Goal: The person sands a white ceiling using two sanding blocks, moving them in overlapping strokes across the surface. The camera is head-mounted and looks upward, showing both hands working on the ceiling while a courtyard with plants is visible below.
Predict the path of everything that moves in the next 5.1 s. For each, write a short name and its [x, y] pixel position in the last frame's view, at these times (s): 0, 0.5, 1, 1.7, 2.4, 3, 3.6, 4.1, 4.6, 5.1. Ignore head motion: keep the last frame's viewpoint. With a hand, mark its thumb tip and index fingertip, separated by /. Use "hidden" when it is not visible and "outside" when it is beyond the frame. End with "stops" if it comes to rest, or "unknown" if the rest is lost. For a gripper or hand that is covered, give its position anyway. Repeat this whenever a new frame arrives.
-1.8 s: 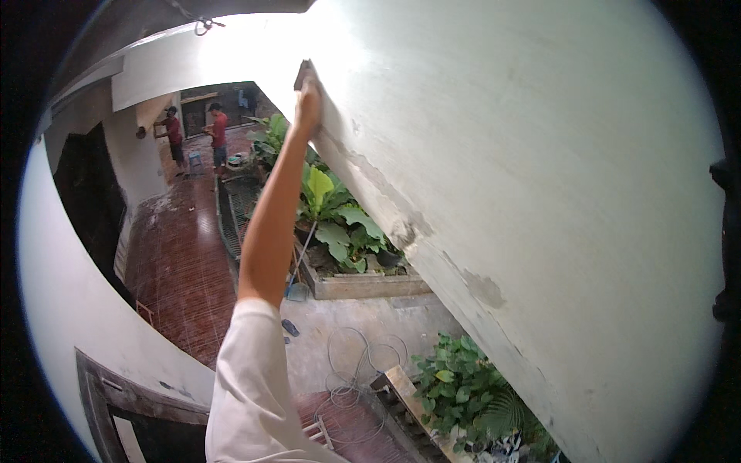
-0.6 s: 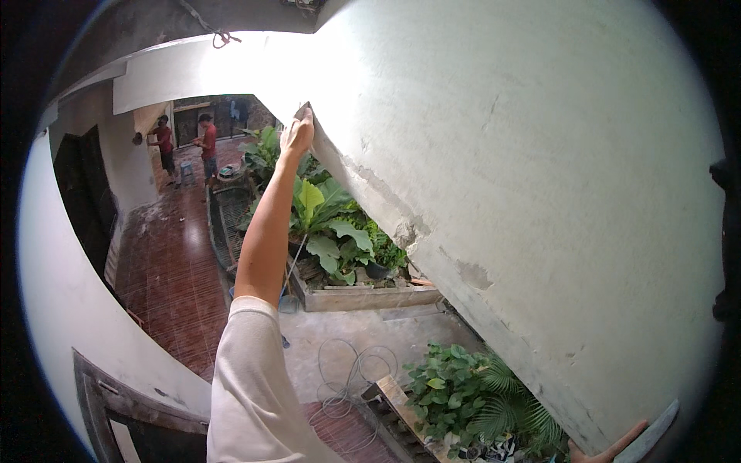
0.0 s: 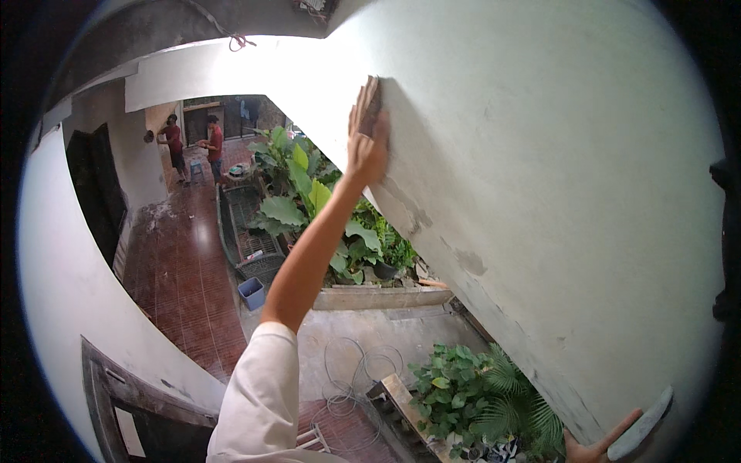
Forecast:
large blue-gray sandpaper pad: [643, 425] [634, 402] [664, 420] hidden hidden hidden outside outside outside [674, 415]
small dark folded sandpaper pad: [372, 102] [366, 129] [480, 135] [561, 125] [471, 129] [435, 130] [429, 432] outside outside hidden
left hand: [380, 113]/[371, 86] [378, 128]/[364, 110] [485, 160]/[487, 110] [534, 154]/[562, 109] [470, 152]/[480, 109] [443, 144]/[437, 104] outside outside outside unknown
right hand: [591, 419]/[641, 404] [570, 414]/[634, 392] [624, 428]/[664, 410] unknown

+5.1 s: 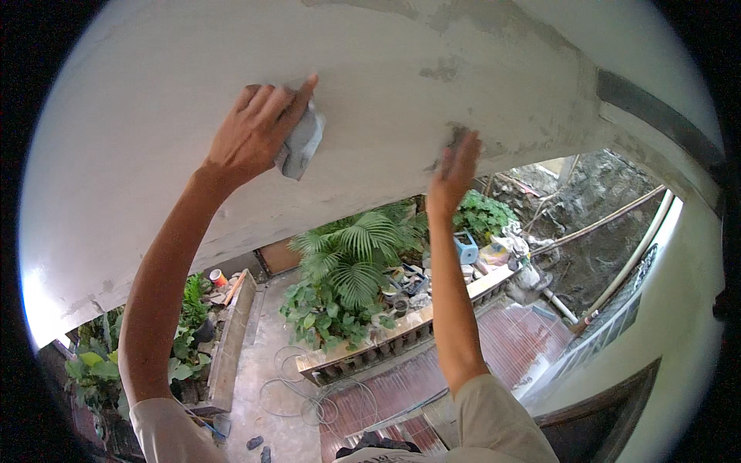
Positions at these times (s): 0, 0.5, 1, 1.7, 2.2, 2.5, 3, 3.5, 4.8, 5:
large blue-gray sandpaper pad: [300, 141] [303, 140] [317, 151] [324, 147] [342, 145] [358, 171] [362, 179] [361, 174] stops
small dark folded sandpaper pad: [450, 153] [438, 156] [452, 121] [427, 138] [444, 22] [394, 6] [290, 27] hidden hidden hidden
left hand: [276, 130]/[317, 79] [284, 139]/[314, 106] [293, 162]/[323, 120] [305, 160]/[335, 133] [323, 179]/[353, 136] [340, 196]/[368, 161] [340, 198]/[366, 161] [341, 194]/[366, 159] stops
right hand: [444, 155]/[472, 138] [439, 152]/[463, 131] [432, 144]/[458, 118] [415, 148]/[439, 117] [413, 29]/[440, 8] [366, 18]/outside [291, 27]/outside outside outside outside

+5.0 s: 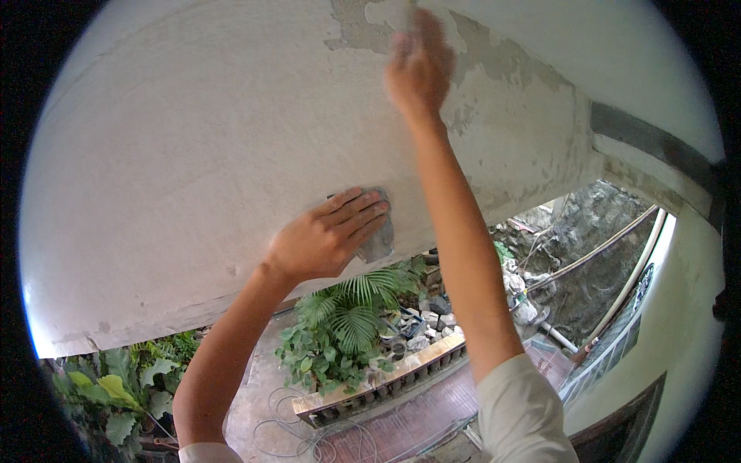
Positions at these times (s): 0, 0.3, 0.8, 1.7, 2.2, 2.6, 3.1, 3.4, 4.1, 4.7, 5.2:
small dark folded sandpaper pad: hidden hidden hidden [367, 26] [332, 17] [402, 41] [406, 49] [418, 54] [379, 60] [364, 69] [395, 41]
right hand: [386, 38]/[408, 7] [356, 66]/[363, 26] [339, 34]/outside [361, 34]/outside [339, 39]/[350, 8] [380, 60]/[401, 29] [377, 72]/[396, 38] [395, 75]/[415, 45] [363, 65]/[388, 29] [355, 61]/[379, 27] [369, 65]/[394, 26]

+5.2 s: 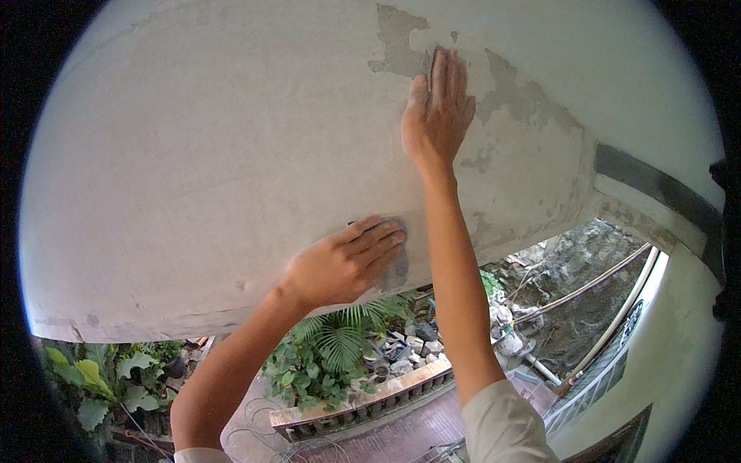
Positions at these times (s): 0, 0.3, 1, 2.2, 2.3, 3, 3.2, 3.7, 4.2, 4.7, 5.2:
large blue-gray sandpaper pad: [391, 256] [389, 255] [341, 143] [338, 152] [338, 152] [330, 150] [330, 151] [323, 153] [324, 152] [322, 152] [317, 151]
small dark folded sandpaper pad: [434, 72] [440, 81] [474, 75] [460, 123] [451, 122] [472, 117] [495, 100] [485, 104] [446, 126] [430, 129] [458, 163]
left hand: [370, 273]/[395, 241] [368, 273]/[395, 242] [315, 172]/[352, 134] [298, 181]/[348, 135] [296, 182]/[348, 134] [296, 177]/[341, 136] [294, 177]/[341, 136] [288, 176]/[336, 137] [285, 177]/[337, 137] [276, 172]/[334, 134] [272, 171]/[330, 133]
right hand: [407, 91]/[435, 56] [416, 95]/[436, 62] [449, 78]/[474, 57] [459, 120]/[483, 94] [457, 122]/[480, 94] [464, 119]/[489, 96] [476, 99]/[499, 82] [479, 98]/[497, 79] [425, 139]/[452, 106] [432, 145]/[447, 107] [446, 177]/[465, 144]

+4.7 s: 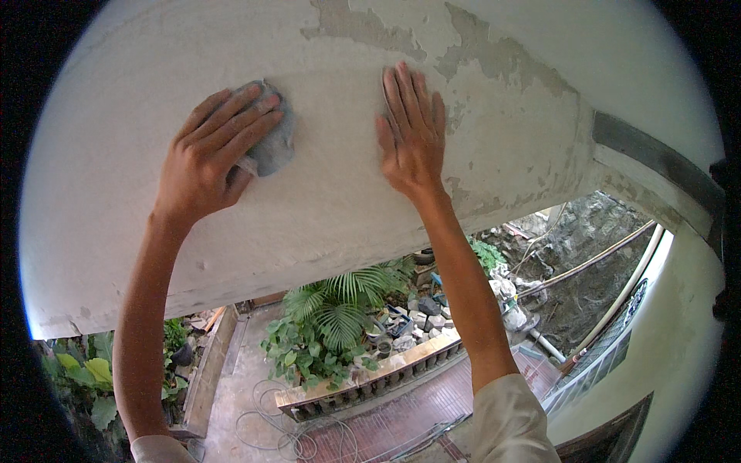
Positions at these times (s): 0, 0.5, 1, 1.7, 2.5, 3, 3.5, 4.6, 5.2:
large blue-gray sandpaper pad: [270, 131] [265, 131] [266, 130] [295, 120] [298, 112] [296, 108] [293, 103] [281, 80] [275, 79]
small dark folded sandpaper pad: [387, 95] [424, 129] [434, 130] [459, 114] [447, 109] [421, 134] [415, 150] [446, 191] [475, 192]
left hand: [231, 155]/[276, 112] [227, 155]/[273, 111] [230, 156]/[274, 113] [260, 154]/[308, 105] [266, 143]/[313, 97] [261, 137]/[311, 91] [259, 131]/[307, 85] [269, 113]/[295, 71] [258, 109]/[284, 68]
right hand: [390, 112]/[403, 71] [412, 144]/[430, 109] [425, 139]/[438, 103] [444, 112]/[466, 90] [426, 114]/[449, 83] [405, 134]/[422, 97] [402, 155]/[420, 119] [435, 195]/[452, 164] [457, 196]/[483, 170]

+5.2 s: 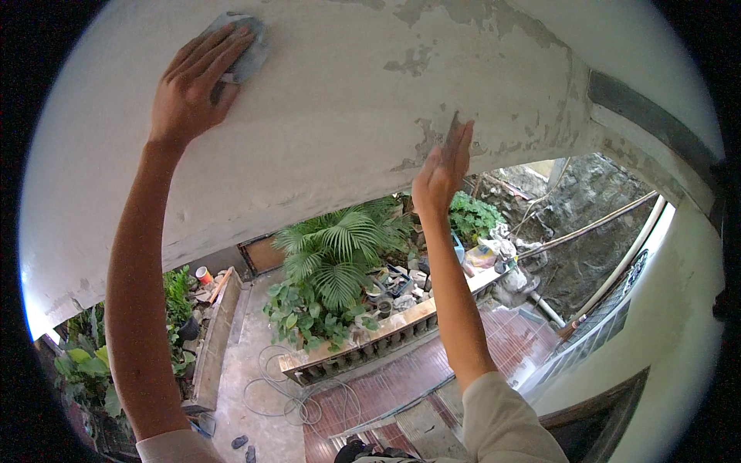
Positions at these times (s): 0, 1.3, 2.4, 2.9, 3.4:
large blue-gray sandpaper pad: [242, 47] [236, 48] [193, 52] [178, 53] [183, 53]
small dark folded sandpaper pad: [450, 139] [419, 122] hidden [473, 140] [471, 140]
left hand: [230, 76]/[247, 37] [223, 74]/[242, 35] [182, 70]/[199, 42] [168, 75]/[181, 44] [175, 69]/[186, 40]
right hand: [432, 143]/[458, 117] [402, 126]/[430, 104] [441, 153]/[464, 134] [460, 137]/[482, 126] [459, 137]/[485, 126]

